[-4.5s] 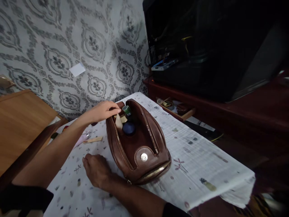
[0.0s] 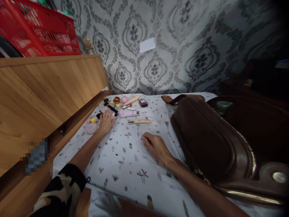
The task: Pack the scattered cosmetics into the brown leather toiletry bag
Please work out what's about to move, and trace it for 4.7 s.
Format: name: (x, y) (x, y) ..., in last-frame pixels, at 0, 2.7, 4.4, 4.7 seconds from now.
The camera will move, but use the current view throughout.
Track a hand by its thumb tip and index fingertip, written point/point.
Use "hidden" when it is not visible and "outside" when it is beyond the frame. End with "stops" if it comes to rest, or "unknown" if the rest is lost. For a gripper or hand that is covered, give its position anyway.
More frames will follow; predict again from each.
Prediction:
small jar with yellow lid: (93, 121) (98, 122) (118, 135) (120, 140)
left hand: (114, 117)/(114, 113) (105, 114)/(102, 110) (119, 137)/(118, 127) (120, 143)/(120, 132)
right hand: (143, 137)/(145, 144) (142, 138)/(146, 145) (141, 141)/(141, 143) (143, 147)/(140, 144)

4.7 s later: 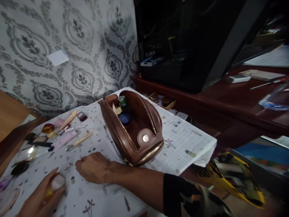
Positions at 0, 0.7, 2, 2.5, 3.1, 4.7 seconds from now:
small jar with yellow lid: (54, 186) (64, 179) (82, 158) stops
left hand: (59, 187)/(57, 170) (71, 181)/(67, 159) (58, 146)/(61, 141) (48, 140)/(49, 137) (42, 146)/(43, 144) unknown
right hand: (82, 172)/(80, 169) (71, 179)/(70, 169) (80, 164)/(78, 157) stops

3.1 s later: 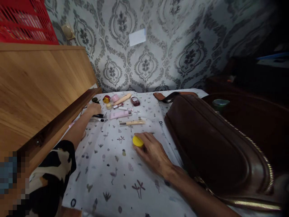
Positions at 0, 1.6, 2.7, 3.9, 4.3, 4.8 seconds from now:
small jar with yellow lid: (138, 142) (138, 141) (138, 141) (142, 146) (148, 155) (159, 172)
right hand: (136, 145)/(133, 137) (136, 145)/(133, 137) (134, 142)/(140, 125) (152, 127)/(145, 125) (142, 153)/(140, 140) (154, 179)/(153, 164)

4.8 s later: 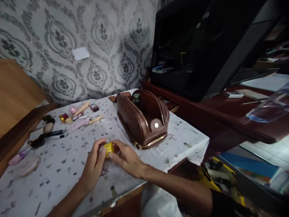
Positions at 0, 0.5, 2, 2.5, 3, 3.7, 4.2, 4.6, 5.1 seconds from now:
small jar with yellow lid: (109, 149) (130, 148) hidden hidden (146, 115) (146, 115) hidden hidden hidden
left hand: (104, 148)/(106, 140) (117, 151)/(122, 136) (133, 125)/(140, 114) (134, 126)/(140, 114) (133, 126)/(141, 113) (108, 115)/(111, 110) (75, 120)/(70, 117) (81, 118)/(80, 116) (71, 114)/(70, 112)
right hand: (107, 155)/(107, 147) (125, 155)/(124, 144) (142, 122)/(142, 120) (135, 117)/(137, 114) (137, 95)/(137, 97) (99, 154)/(101, 158) (89, 144)/(89, 147) (88, 144)/(89, 148) (88, 146)/(88, 150)

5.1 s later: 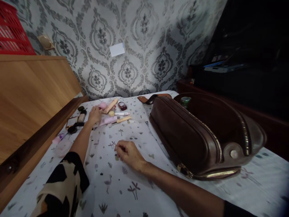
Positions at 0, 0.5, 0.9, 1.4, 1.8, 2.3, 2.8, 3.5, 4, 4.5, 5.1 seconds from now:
red jar with gold lid: (96, 113) (95, 114) (100, 123) (100, 129) (106, 137) (111, 142) (110, 151) (119, 142) (118, 144) (119, 145) (231, 143)
left hand: (101, 109)/(100, 107) (98, 114)/(97, 112) (99, 117)/(100, 117) (98, 122)/(101, 122) (106, 127)/(110, 126) (108, 129)/(116, 126) (104, 126)/(117, 126) (119, 137)/(121, 132) (116, 135)/(118, 140) (115, 132)/(120, 136) (181, 111)/(184, 112)
right hand: (116, 149)/(116, 154) (116, 148)/(117, 154) (116, 148)/(117, 155) (117, 146)/(118, 151) (123, 140)/(121, 144) (117, 147)/(118, 137) (113, 159)/(113, 140) (120, 138)/(122, 138) (117, 143)/(121, 141) (117, 152)/(116, 138) (215, 159)/(198, 121)

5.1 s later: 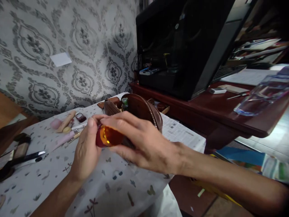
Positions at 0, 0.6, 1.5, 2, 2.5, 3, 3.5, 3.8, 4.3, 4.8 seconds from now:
red jar with gold lid: (107, 136) (139, 115) hidden hidden hidden hidden (142, 130) stops
left hand: (90, 118)/(107, 115) (142, 151)/(158, 140) (141, 154)/(160, 146) (141, 154)/(158, 145) (140, 154)/(158, 145) (139, 154)/(157, 145) (141, 155)/(158, 146) (140, 153)/(158, 146) (140, 154)/(158, 145) (139, 153)/(157, 144)
right hand: (109, 150)/(97, 124) (140, 124)/(134, 117) (141, 136)/(135, 128) (135, 134)/(134, 130) (139, 139)/(137, 132) (137, 134)/(132, 122) (146, 120)/(148, 124) (136, 127)/(132, 124) (137, 134)/(128, 123) (135, 121)/(131, 116)

